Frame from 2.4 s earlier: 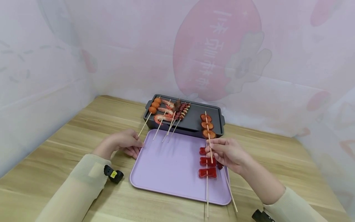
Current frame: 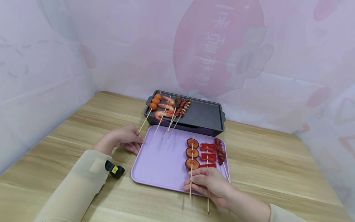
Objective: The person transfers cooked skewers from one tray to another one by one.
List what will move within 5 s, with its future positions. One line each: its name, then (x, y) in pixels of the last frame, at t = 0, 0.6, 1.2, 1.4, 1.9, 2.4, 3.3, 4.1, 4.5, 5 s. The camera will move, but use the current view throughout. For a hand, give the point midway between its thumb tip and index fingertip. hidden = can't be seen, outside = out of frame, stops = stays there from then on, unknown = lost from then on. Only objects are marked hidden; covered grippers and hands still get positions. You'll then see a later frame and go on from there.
right hand: (185, 175) (187, 175) (191, 175) (193, 175) (198, 161) (201, 135) (187, 123) (174, 124) stops

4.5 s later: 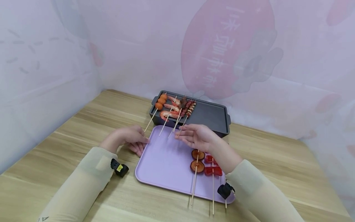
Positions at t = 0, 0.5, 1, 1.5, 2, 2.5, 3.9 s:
red and pale striped meat skewer: (191, 109) (191, 109) (193, 110) (198, 110) (205, 105) (207, 109) (193, 135)
right hand: (177, 126) (178, 126) (182, 128) (186, 131) (193, 129) (196, 137) (186, 175)

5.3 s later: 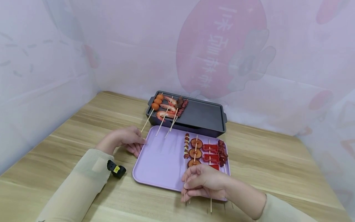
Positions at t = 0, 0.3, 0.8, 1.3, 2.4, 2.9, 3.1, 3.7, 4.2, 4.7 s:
left hand: (140, 145) (140, 145) (140, 145) (140, 145) (140, 145) (140, 145) (140, 145) (140, 145) (139, 143) (132, 124)
right hand: (179, 183) (177, 181) (177, 182) (175, 181) (230, 134) (245, 138) (235, 144) (226, 152) (222, 154) (221, 157)

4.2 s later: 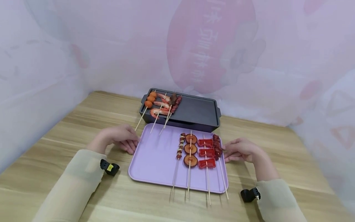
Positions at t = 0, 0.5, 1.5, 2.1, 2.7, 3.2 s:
left hand: (134, 142) (126, 123) (145, 119) (155, 127) (162, 131) unknown

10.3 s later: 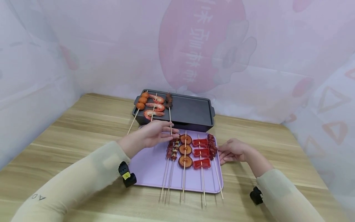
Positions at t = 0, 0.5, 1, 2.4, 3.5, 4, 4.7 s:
chunky brown meat skewer: (169, 101) (170, 101) (170, 102) (173, 101) (172, 130) (167, 137) (166, 140)
left hand: (167, 123) (172, 123) (174, 125) (167, 141) (161, 180) (157, 185) (157, 181)

